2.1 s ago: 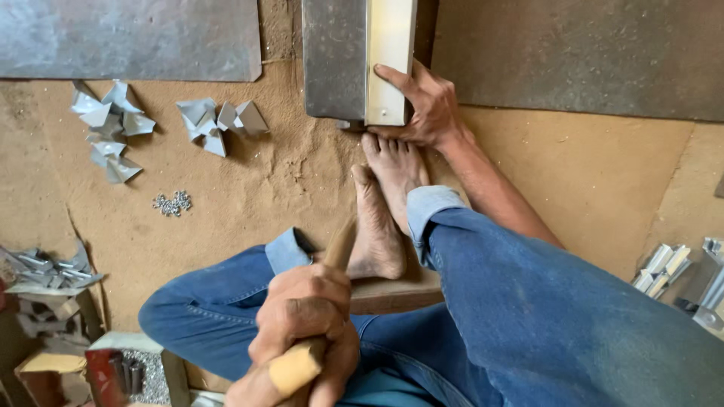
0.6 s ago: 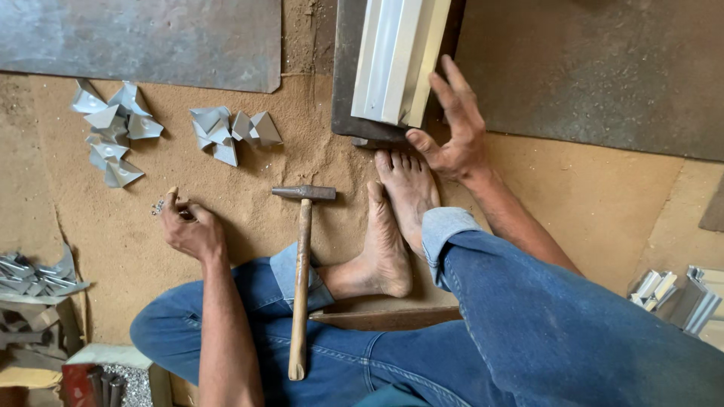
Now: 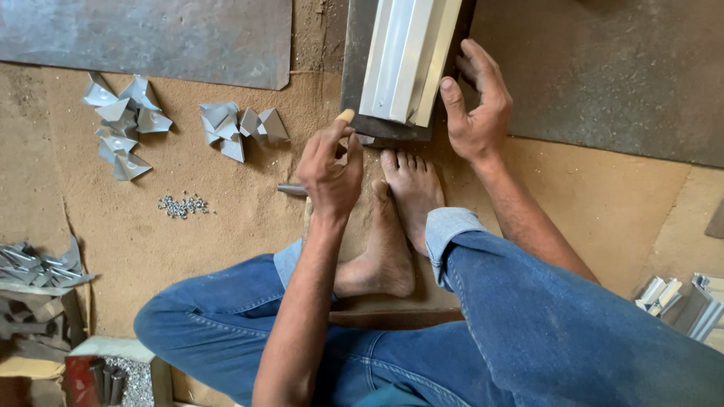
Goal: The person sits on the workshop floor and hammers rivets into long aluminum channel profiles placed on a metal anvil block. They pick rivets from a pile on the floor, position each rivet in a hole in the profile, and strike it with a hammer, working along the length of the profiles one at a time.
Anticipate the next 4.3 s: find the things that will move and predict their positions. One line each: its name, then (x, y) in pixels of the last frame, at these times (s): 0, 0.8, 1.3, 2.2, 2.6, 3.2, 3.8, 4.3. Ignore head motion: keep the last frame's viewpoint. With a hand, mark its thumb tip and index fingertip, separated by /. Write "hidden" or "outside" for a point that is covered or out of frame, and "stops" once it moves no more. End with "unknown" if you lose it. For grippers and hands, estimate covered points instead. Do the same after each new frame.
wooden-handled hammer: (307, 220) (307, 220) (307, 220) (307, 220) (307, 220) (321, 227) (323, 202) (290, 345)
long cream and silver channel profile: (407, 57) (407, 61) (329, 68) (355, 75) (358, 73) (357, 73) (356, 68) (356, 77)
left hand: (351, 142)/(343, 123) (398, 133)/(349, 85) (337, 133)/(319, 102) (350, 136)/(337, 105) (355, 133)/(335, 102) (320, 258)/(313, 251) (331, 228)/(315, 225) (347, 251)/(331, 246)
right hand: (445, 81)/(467, 44) outside/(455, 27) (348, 1)/(356, 23) (368, 155)/(377, 80) (364, 139)/(353, 79) (371, 137)/(357, 83) (363, 140)/(356, 83) (370, 141)/(355, 81)

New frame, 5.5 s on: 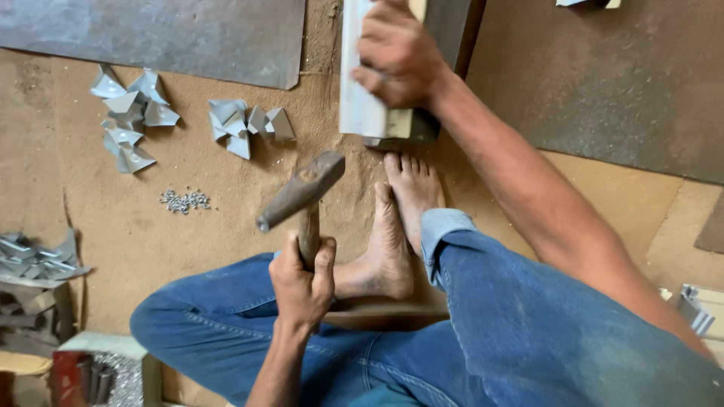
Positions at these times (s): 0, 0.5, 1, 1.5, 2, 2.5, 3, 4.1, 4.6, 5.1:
wooden-handled hammer: (308, 226) (356, 166) (308, 162) (297, 268) (292, 224) stops
long cream and silver channel profile: (373, 62) (397, 66) (398, 58) (433, 52) (469, 51) (507, 66) (507, 66) (521, 72) (509, 70) (572, 76)
small folded metal corner bracket: (134, 161) (134, 161) (134, 161) (134, 161) (125, 159) (309, 147) (391, 174) (251, 113) (281, 93) (310, 66)
left hand: (330, 236)/(323, 233) (376, 173)/(350, 169) (363, 168)/(347, 162) (316, 227)/(310, 234) (163, 155)/(111, 161) (319, 158)/(312, 145) (414, 183)/(398, 138) (291, 124)/(266, 97) (308, 109)/(297, 70) (329, 93)/(323, 79)
right hand: (346, 67)/(373, 64) (389, 3)/(406, 18) (392, 7)/outside (425, 46)/outside (406, 175)/(423, 136) (448, 137)/(455, 90) (414, 149)/(393, 146) (346, 111)/(346, 61) (338, 110)/(342, 66) (307, 81)/(311, 31)

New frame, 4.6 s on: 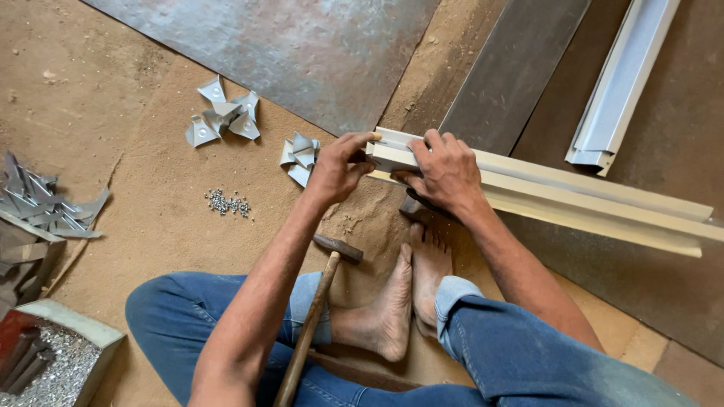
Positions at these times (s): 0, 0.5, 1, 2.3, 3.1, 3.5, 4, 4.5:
wooden-handled hammer: (311, 322) (311, 322) (320, 292) (369, 155) (342, 164) (342, 188) (310, 332) (317, 312)
long cream and silver channel profile: (537, 194) (583, 215) (558, 204) (571, 207) (567, 203) (559, 200) (515, 165) (483, 138)
small folded metal corner bracket: (369, 150) (397, 140) (404, 122) hidden (409, 130) (409, 132) (413, 136) hidden
left hand: (372, 169)/(377, 138) (391, 163)/(389, 151) (335, 270)/(324, 242) (360, 171)/(354, 136) (347, 159)/(345, 132) (348, 168)/(351, 146) (322, 291)/(313, 277) (245, 229)/(240, 224)
right hand: (399, 178)/(416, 149) (385, 149)/(400, 117) (385, 136)/(404, 111) (391, 139)/(406, 123) (389, 141)/(403, 119) (391, 140)/(404, 123) (401, 141)/(417, 129) (420, 175)/(462, 133)

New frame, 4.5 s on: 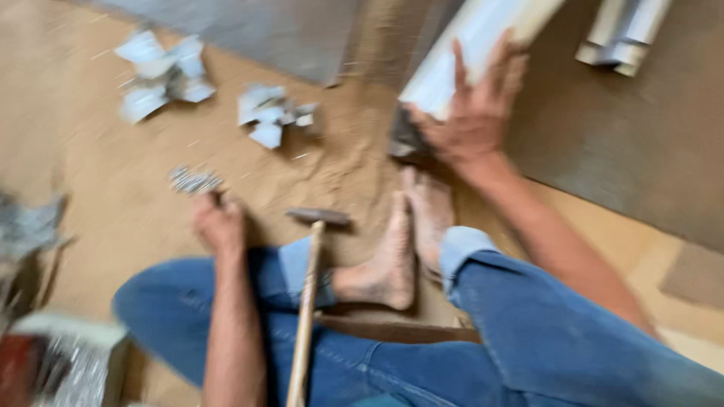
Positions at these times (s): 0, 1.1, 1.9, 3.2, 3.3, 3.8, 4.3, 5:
wooden-handled hammer: (308, 300) (308, 300) (332, 295) (511, 336) (468, 233) (395, 243) (362, 209) (362, 209)
long cream and silver channel profile: (481, 45) (513, 97) (468, 118) (444, 124) (456, 111) (461, 112) (449, 89) (440, 104)
small silver rivet: (215, 194) (428, 170) hidden (424, 157) (425, 157) (432, 159) hidden hidden
small silver rivet: hidden hidden hidden hidden hidden hidden (195, 173) (376, 183)
left hand: (227, 199)/(221, 194) (427, 176)/(429, 165) (324, 285)/(318, 257) (413, 261)/(395, 268) (396, 231)/(383, 225) (350, 254)/(340, 252) (204, 171)/(195, 162) (374, 184)/(369, 166)
right hand: (407, 107)/(452, 42) (468, 150)/(501, 117) (420, 171)/(456, 138) (407, 172)/(429, 123) (414, 169)/(439, 126) (419, 177)/(439, 132) (422, 144)/(442, 104) (428, 153)/(450, 107)

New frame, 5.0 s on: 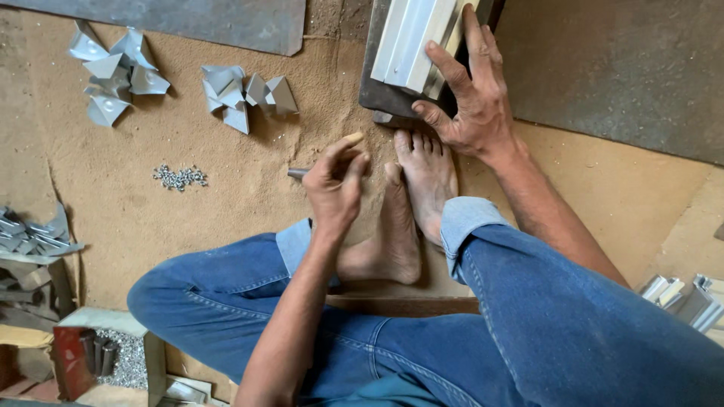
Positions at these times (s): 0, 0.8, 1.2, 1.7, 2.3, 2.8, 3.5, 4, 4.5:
wooden-handled hammer: (300, 175) (300, 175) (300, 175) (300, 175) (300, 175) (324, 281) (359, 244) outside (304, 391)
long cream and silver channel profile: (419, 43) (427, 19) outside (343, 22) (381, 53) (379, 65) (379, 73) (377, 69) (376, 64)
small silver rivet: (360, 153) hidden hidden hidden hidden hidden hidden (376, 96) (376, 99)
left hand: (358, 153)/(348, 135) (424, 109)/(377, 62) (438, 106)/(402, 43) (337, 110)/(325, 80) (378, 108)/(366, 80) (332, 259)/(332, 234) (348, 229)/(328, 216) (331, 277)/(328, 261) (337, 258)/(318, 243)
right hand: (414, 109)/(431, 46) (467, 36)/(481, 1) outside outside (386, 123)/(378, 54) (390, 119)/(383, 56) (399, 117)/(382, 56) (391, 121)/(377, 51) (393, 121)/(378, 52)

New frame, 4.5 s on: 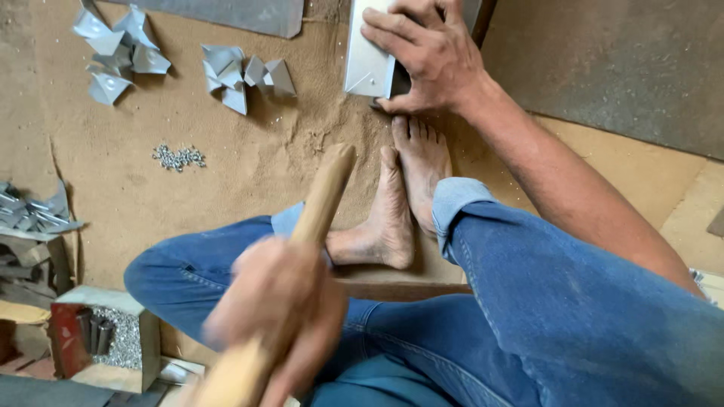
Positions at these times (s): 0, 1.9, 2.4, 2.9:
wooden-handled hammer: (277, 305) (317, 129) (358, 172) (367, 179)
long cream and silver channel profile: (372, 45) hidden (407, 21) (397, 9)
left hand: (327, 227)/(309, 213) (379, 131)/(360, 126) (401, 155)/(375, 149) (403, 160)/(381, 150)

